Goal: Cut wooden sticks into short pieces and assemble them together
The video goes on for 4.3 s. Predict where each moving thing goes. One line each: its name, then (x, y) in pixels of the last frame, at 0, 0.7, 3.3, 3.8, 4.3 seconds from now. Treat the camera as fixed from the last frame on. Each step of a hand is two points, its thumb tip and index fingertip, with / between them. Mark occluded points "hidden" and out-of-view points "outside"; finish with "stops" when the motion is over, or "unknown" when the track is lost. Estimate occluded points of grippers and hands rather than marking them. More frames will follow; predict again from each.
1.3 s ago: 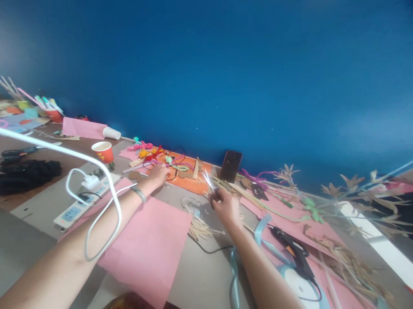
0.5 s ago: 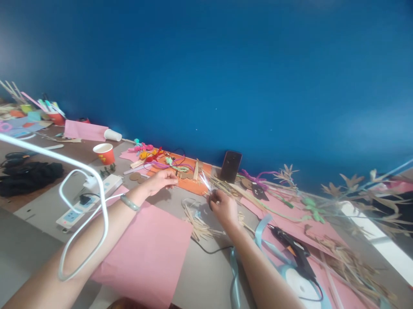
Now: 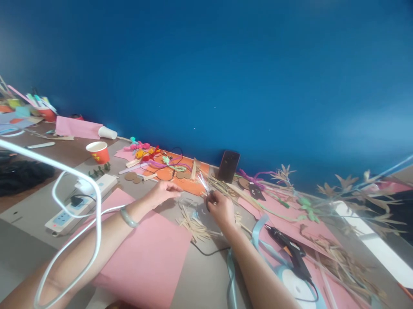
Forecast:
black-handled scissors: (207, 192) (208, 193) (287, 240) (285, 238) hidden
short thin wooden stick: (182, 191) (177, 189) (171, 176) (171, 177) (189, 199)
left hand: (182, 195)/(182, 192) (177, 191)/(176, 195) (176, 186)/(176, 189) (174, 185)/(177, 184) (184, 200)/(186, 204)
right hand: (208, 198)/(212, 203) (208, 198)/(210, 203) (300, 253)/(301, 253) (291, 245)/(292, 243) unknown

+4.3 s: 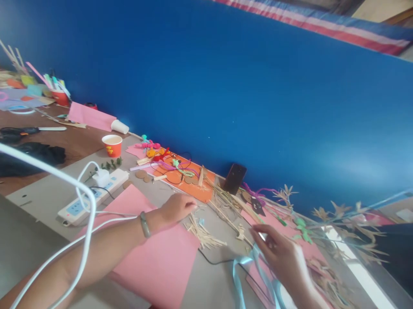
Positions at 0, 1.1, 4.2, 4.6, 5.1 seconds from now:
short thin wooden stick: (199, 206) (198, 202) hidden (188, 192) (189, 193)
left hand: (195, 206)/(195, 210) (195, 202)/(196, 206) (187, 196)/(188, 200) (184, 192)/(186, 194) (188, 195)/(188, 199)

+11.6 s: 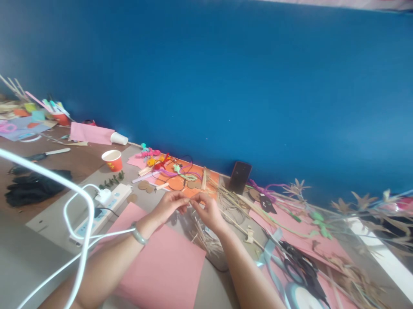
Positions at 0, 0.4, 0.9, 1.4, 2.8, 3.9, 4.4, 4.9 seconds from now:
right hand: (192, 201)/(191, 204) (191, 200)/(191, 203) (190, 200)/(189, 202) (192, 199)/(190, 202) (196, 197)/(196, 200) (193, 201)/(192, 195) (192, 200)/(191, 204) (192, 200)/(193, 204)

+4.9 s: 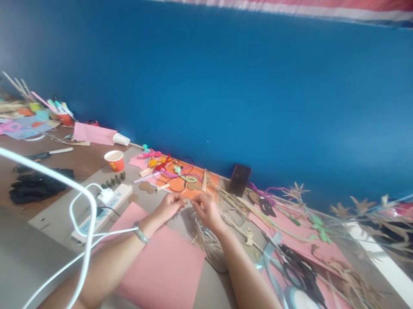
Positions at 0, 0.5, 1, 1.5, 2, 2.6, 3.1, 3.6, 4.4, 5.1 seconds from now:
short thin wooden stick: (188, 200) (183, 192) (190, 202) stops

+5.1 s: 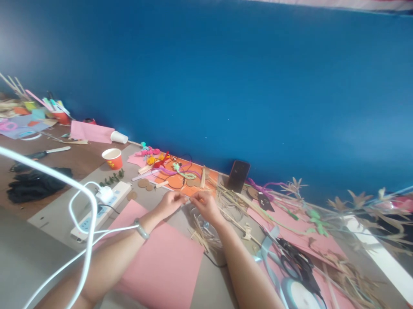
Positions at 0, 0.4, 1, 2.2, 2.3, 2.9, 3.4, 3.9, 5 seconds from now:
left hand: (186, 197)/(185, 203) (181, 197)/(181, 198) (183, 197)/(184, 195) (187, 195)/(185, 198) (187, 194)/(185, 199) (185, 196)/(181, 198) (186, 196)/(183, 194) (187, 206)/(187, 202) (187, 200)/(185, 200)

